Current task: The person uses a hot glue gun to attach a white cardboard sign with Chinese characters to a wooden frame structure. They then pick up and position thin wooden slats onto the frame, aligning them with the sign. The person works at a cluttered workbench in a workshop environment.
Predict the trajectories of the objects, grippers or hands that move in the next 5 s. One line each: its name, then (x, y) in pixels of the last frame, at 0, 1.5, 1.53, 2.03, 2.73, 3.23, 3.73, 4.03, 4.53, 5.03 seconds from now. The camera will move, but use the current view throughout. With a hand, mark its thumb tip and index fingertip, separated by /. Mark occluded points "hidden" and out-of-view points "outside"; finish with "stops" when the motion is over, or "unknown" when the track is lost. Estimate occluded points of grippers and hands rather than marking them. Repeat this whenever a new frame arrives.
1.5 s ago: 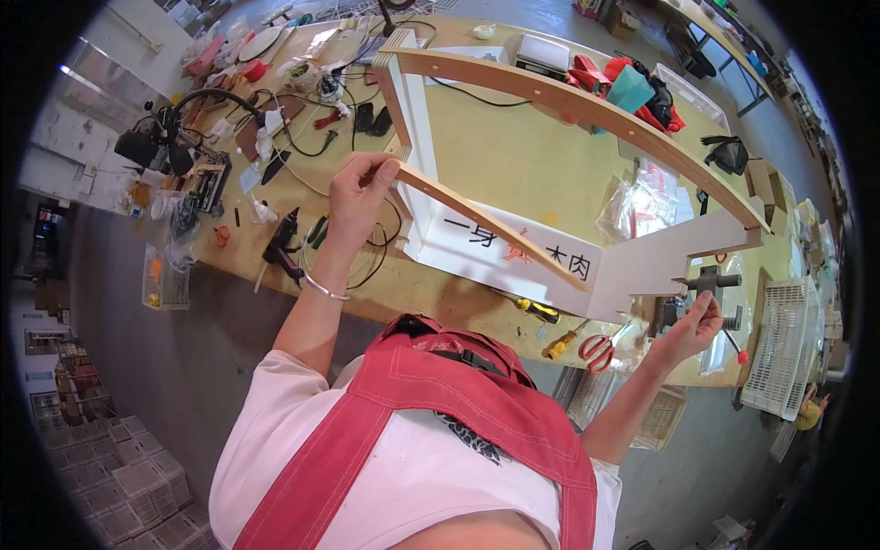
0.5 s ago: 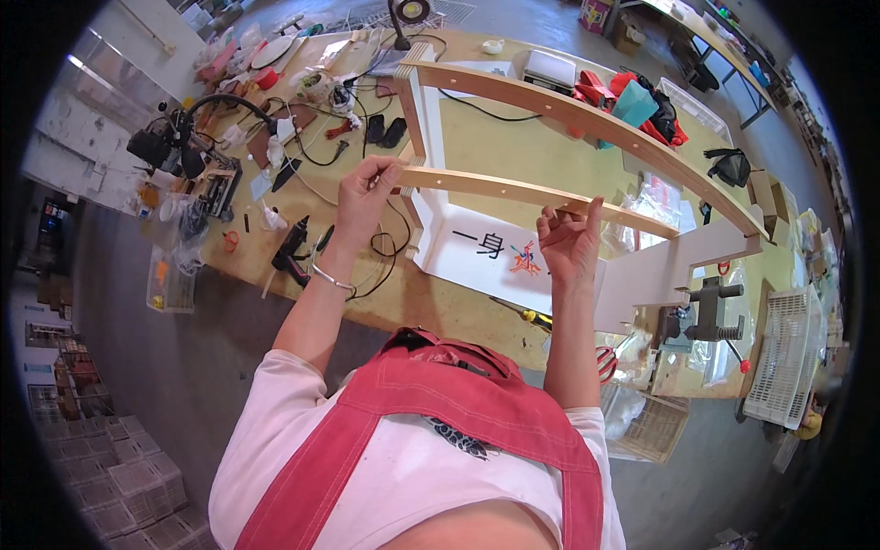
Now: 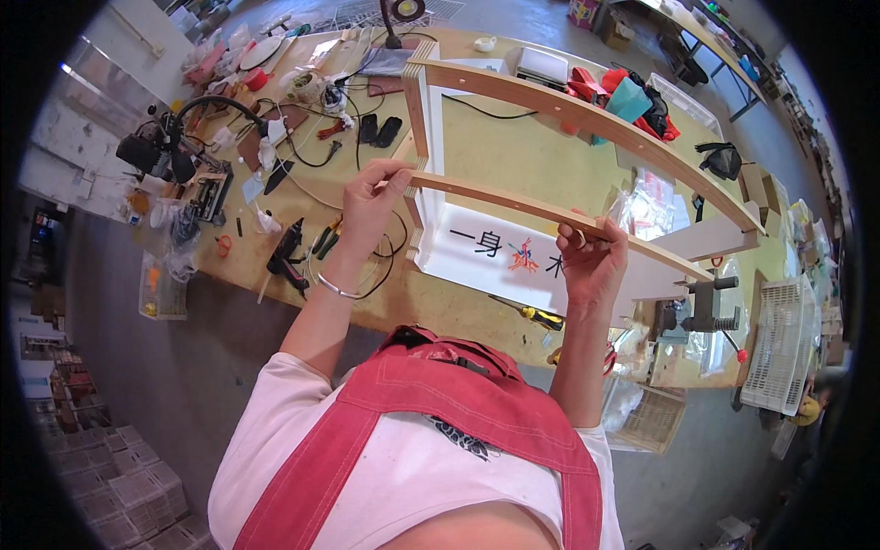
right hand: (611, 220)/(598, 224) (592, 224)/(573, 223) (592, 224)/(572, 224) (594, 226)/(573, 225) (694, 276)/(685, 279) (694, 273)/(686, 278) (694, 275)/(688, 277) (693, 273)/(687, 275) (699, 277)/(693, 279) (699, 277)/(694, 282)

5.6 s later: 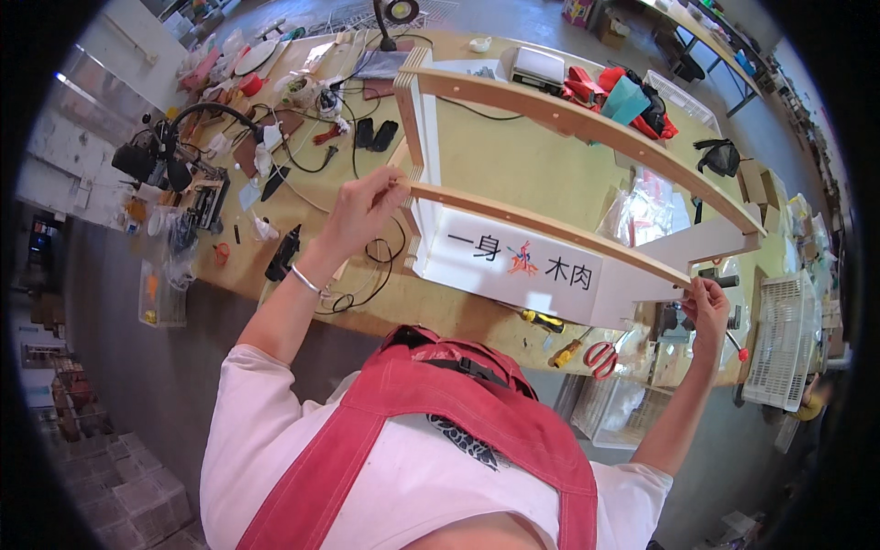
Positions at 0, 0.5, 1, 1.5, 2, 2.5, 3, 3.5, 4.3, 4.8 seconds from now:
thin wooden slat with holes: (555, 228) (531, 291) (527, 293) (522, 291) (526, 295) (536, 294) (525, 299) (528, 299) (533, 299) (516, 293)
left hand: (401, 189)/(398, 183) (386, 255)/(387, 244) (408, 262)/(406, 251) (404, 259)/(400, 251) (399, 258)/(397, 250) (413, 264)/(411, 250) (600, 331)/(608, 318) (604, 328)/(609, 322) (604, 324)/(610, 319) (608, 325)/(610, 311)
right hand: (698, 278)/(693, 283) (677, 333)/(678, 325) (646, 331)/(649, 324) (637, 324)/(638, 318) stops

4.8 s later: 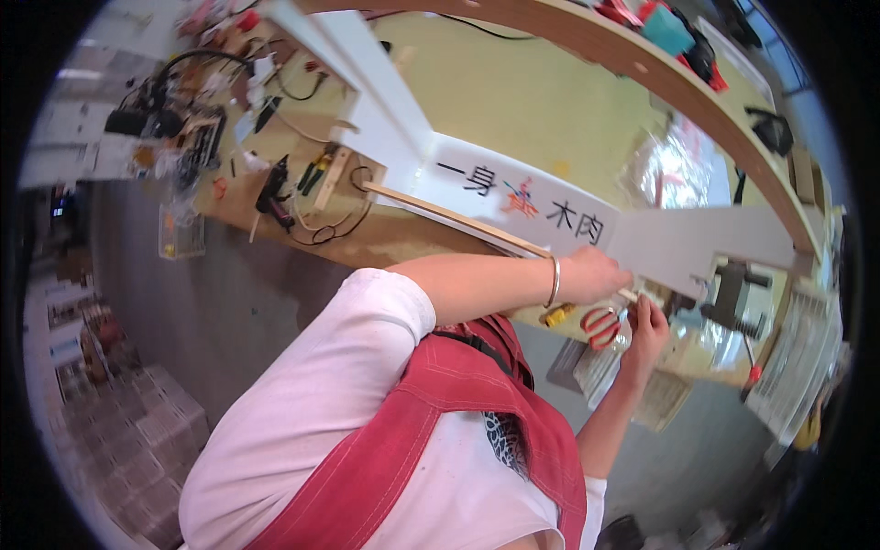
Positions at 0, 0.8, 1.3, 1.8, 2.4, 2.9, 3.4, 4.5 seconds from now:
thin wooden slat with holes: (503, 236) (513, 227) (487, 231) (518, 278) (500, 236) (504, 234) (501, 251) (508, 239)
left hand: (606, 294)/(613, 277) (533, 237)/(548, 240) (479, 275)/(480, 263) (469, 279)/(478, 251) (368, 186)/(378, 181) (370, 184)/(379, 184) (360, 187)/(371, 188) (369, 190)/(372, 178)
right hand: (645, 299)/(640, 295) (645, 293)/(641, 289) (569, 322)/(582, 298) (602, 299)/(588, 289) (590, 254)/(568, 261) (582, 245)/(563, 261) (569, 273)/(551, 258) (556, 248)/(550, 240)

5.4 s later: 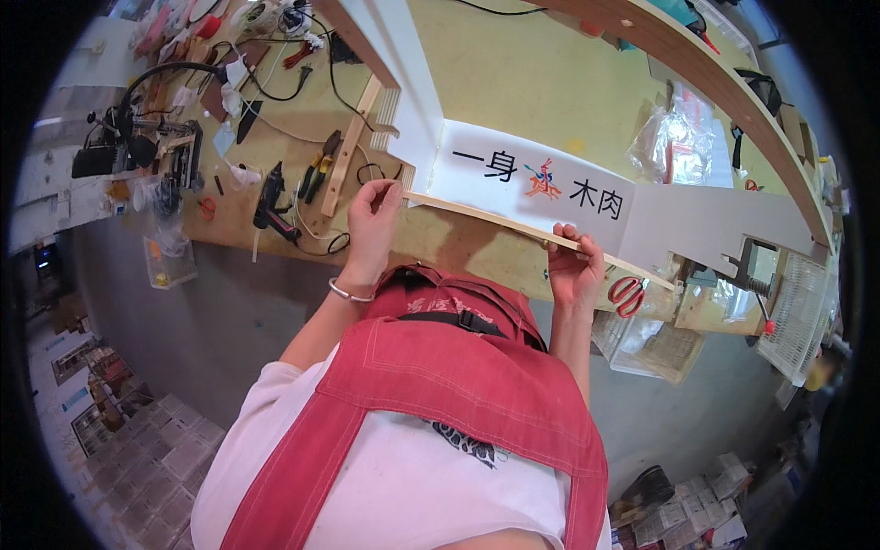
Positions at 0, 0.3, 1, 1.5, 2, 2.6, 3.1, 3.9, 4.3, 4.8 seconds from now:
thin wooden slat with holes: (545, 235) (540, 238) (538, 230) (542, 223) (551, 230) (540, 217) (527, 186) stops
thin wooden slat with holes: (352, 135) (352, 135) (352, 135) (352, 135) (360, 111) (313, 169) (227, 243) (485, 279) (552, 245) (553, 234)
left hand: (396, 188)/(398, 186) (391, 194)/(395, 190) (393, 194)/(400, 194) (397, 190)/(402, 189) (350, 193)/(333, 183) (292, 233)/(308, 242) (250, 370)/(258, 358) (319, 278)/(322, 260) (396, 200)/(394, 184) (395, 190)/(395, 185)
right hand: (586, 241)/(585, 243) (585, 244)/(587, 244) (594, 228)/(583, 227) (597, 221)/(581, 223) (599, 243)/(591, 237) (571, 215)/(566, 216) (542, 202)/(537, 204) (558, 256)/(546, 248) (610, 250)/(599, 243) (607, 235)/(595, 234)

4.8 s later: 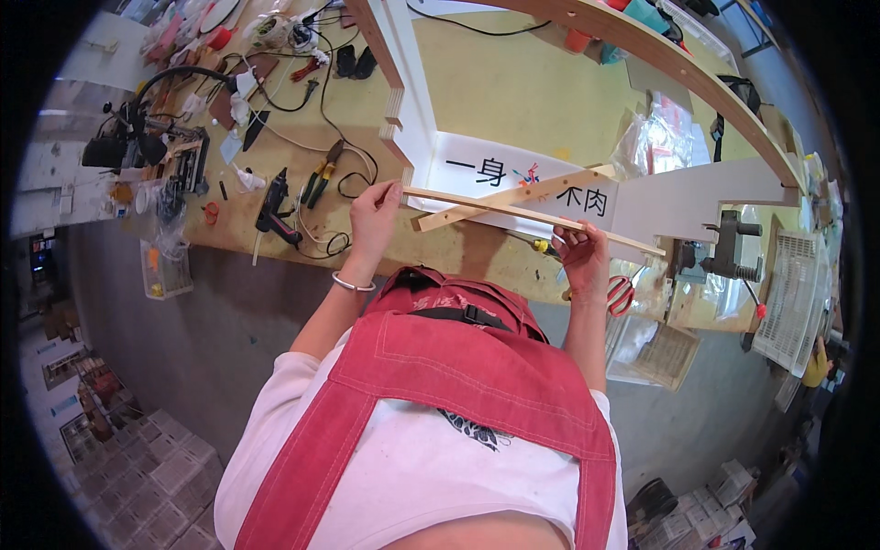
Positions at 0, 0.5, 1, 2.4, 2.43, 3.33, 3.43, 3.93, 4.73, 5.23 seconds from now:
thin wooden slat with holes: (542, 217) (556, 224) (550, 224) (598, 185) (598, 184) (603, 174) (602, 173) (578, 173) (618, 155) (556, 142)
left hand: (396, 187)/(396, 184) (389, 184)/(392, 184) (390, 187)/(392, 184) (339, 147)/(346, 139) (340, 142)/(347, 134) (354, 127)/(363, 118) (353, 128)/(362, 120) (352, 131)/(364, 122) (346, 143)/(358, 135) (365, 132)/(372, 125)
right hand: (593, 227)/(582, 226) (591, 223)/(578, 226) (587, 225)/(573, 228) (656, 185)/(630, 190) (656, 182)/(631, 187) (654, 180)/(630, 183) (654, 181)/(631, 184) (713, 254)/(698, 252) (729, 231)/(717, 226) (734, 239)/(724, 233)

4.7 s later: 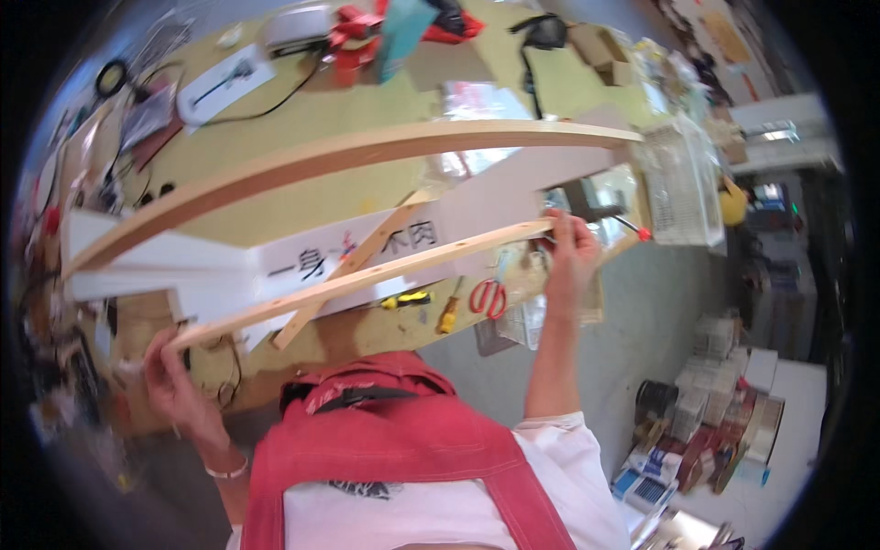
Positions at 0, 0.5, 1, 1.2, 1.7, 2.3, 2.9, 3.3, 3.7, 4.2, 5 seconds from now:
thin wooden slat with holes: (371, 275) (347, 280) (342, 273) (344, 277) (346, 280) (342, 281) (346, 253) (350, 249) (356, 245) (336, 281) (309, 291)
wooden frame with white sign: (348, 249) (334, 256) (336, 255) (336, 256) (335, 254) (335, 255) (339, 265) (340, 267) (338, 268) (315, 294) (292, 289)
left hand: (169, 347)/(173, 332) (174, 335)/(177, 321) (169, 324)/(178, 312) (169, 326)/(180, 316) (169, 328)/(182, 322) (172, 323)/(186, 321) (177, 302)/(183, 308) (191, 312)/(180, 298) (195, 313)/(184, 306) (195, 311)/(186, 297) (214, 317)/(183, 308)
right hand: (567, 214)/(552, 215) (577, 219)/(564, 215) (579, 216)/(565, 215) (579, 217)/(566, 216) (580, 218)/(566, 217) (584, 214)/(572, 214) (570, 204)/(564, 203) (576, 206)/(569, 201) (567, 204)/(561, 201) (270, 328)/(244, 274) (232, 302)/(243, 288)

